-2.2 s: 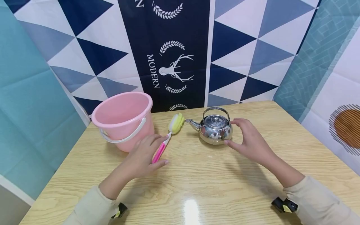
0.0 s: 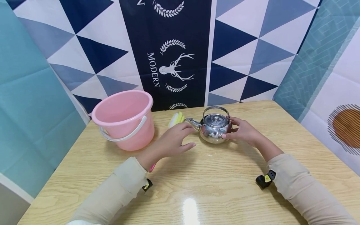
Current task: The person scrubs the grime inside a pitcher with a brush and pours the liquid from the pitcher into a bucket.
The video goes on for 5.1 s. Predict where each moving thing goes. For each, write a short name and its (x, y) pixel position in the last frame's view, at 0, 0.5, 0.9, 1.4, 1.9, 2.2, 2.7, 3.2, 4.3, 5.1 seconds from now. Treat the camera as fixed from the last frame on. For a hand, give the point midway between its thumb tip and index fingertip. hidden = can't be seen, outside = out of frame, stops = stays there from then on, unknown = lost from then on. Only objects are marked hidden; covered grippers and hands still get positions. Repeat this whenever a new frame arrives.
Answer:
steel teapot lid: (215, 120) (215, 120) (215, 120) (220, 121) (220, 121) (221, 122) (221, 119) (221, 118) (220, 125) (214, 139)
left hand: (202, 138) (210, 134) (219, 125) (224, 122) (226, 121) (225, 125) (223, 122) (223, 121) (222, 129) (217, 143)

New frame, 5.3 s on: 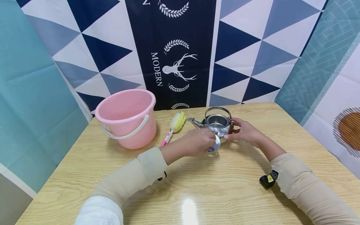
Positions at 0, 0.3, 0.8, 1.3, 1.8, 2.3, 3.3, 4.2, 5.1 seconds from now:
steel teapot lid: (215, 144) (211, 150) (204, 155) (199, 156) (195, 154) stops
left hand: (216, 147) (211, 150) (204, 153) (200, 152) (197, 151) (200, 150) (219, 142) (233, 131) (230, 132)

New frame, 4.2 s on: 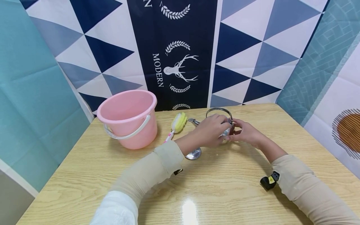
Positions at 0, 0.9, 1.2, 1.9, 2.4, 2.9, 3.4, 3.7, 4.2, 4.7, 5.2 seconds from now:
steel tea strainer basket: hidden (224, 122) (224, 122) (224, 119) (224, 117) (223, 118) (223, 122) (223, 129) (219, 141) (216, 150) (217, 153)
shiny steel teapot: (224, 134) (224, 133) (225, 133) (221, 134) (220, 134) (220, 134) (221, 136) (221, 124) (218, 127) (217, 131) (217, 131)
left hand: (233, 131) (230, 133) (230, 132) (224, 127) (226, 123) (224, 126) (223, 132) (223, 138) (219, 152) (214, 159) (214, 161)

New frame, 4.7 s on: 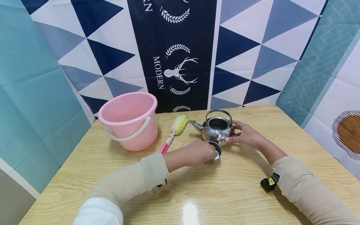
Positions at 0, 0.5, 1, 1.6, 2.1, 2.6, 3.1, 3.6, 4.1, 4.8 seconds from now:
left hand: (214, 160) (214, 162) (215, 161) (215, 161) (206, 154) (192, 151) (182, 154) (172, 158) (166, 158) (165, 155)

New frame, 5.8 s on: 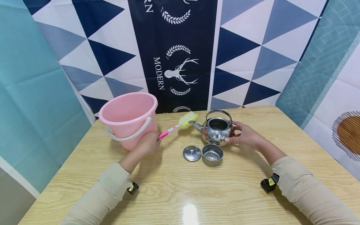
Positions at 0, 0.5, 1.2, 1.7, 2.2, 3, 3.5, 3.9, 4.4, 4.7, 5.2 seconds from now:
yellow sponge brush with pink handle: (174, 128) (174, 124) (176, 118) (181, 119) (187, 119) (197, 113) (202, 113) (206, 114) (209, 117) stops
left hand: (165, 141) (164, 138) (164, 131) (170, 128) (175, 125) (182, 113) (192, 106) (199, 108) (206, 108) (208, 104) (214, 104)

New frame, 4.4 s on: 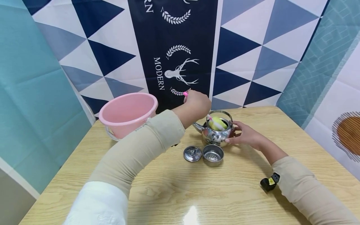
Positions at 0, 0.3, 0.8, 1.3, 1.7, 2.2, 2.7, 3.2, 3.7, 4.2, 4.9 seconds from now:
yellow sponge brush with pink handle: (210, 117) (210, 118) (211, 118) (206, 121) (208, 121) (213, 123) (213, 125) (213, 126) (212, 126) (212, 126) (208, 120)
left hand: (206, 108) (208, 105) (214, 105) (203, 117) (208, 113) (213, 117) (214, 122) (217, 116) (213, 119) (217, 113) (210, 113)
right hand: (234, 131) (233, 128) (232, 128) (232, 129) (232, 129) (232, 129) (232, 129) (231, 130) (227, 129) stops

